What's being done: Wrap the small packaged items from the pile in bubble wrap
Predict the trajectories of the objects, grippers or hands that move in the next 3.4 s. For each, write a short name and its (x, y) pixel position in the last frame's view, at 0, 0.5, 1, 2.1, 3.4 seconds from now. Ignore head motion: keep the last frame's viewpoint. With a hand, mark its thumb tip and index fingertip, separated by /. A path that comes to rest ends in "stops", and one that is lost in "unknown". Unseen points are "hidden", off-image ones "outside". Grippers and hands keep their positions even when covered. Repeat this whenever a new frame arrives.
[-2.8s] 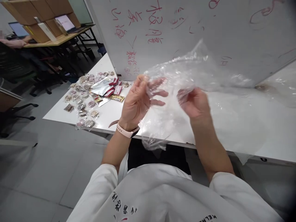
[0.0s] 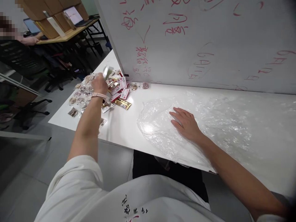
clear bubble wrap sheet: (180, 131) (180, 131) (187, 132) (181, 129) (176, 128)
silver foil pouch: (106, 73) (188, 140) (192, 148) (181, 138) (178, 135)
left hand: (110, 79)/(104, 75) (177, 141)/(191, 133) (166, 160)/(171, 159) (177, 150)/(180, 134) (179, 145)/(185, 131)
right hand: (173, 120)/(169, 114) (211, 99)/(192, 102) (209, 169)/(200, 151) (186, 150)/(182, 134) outside/(295, 148)

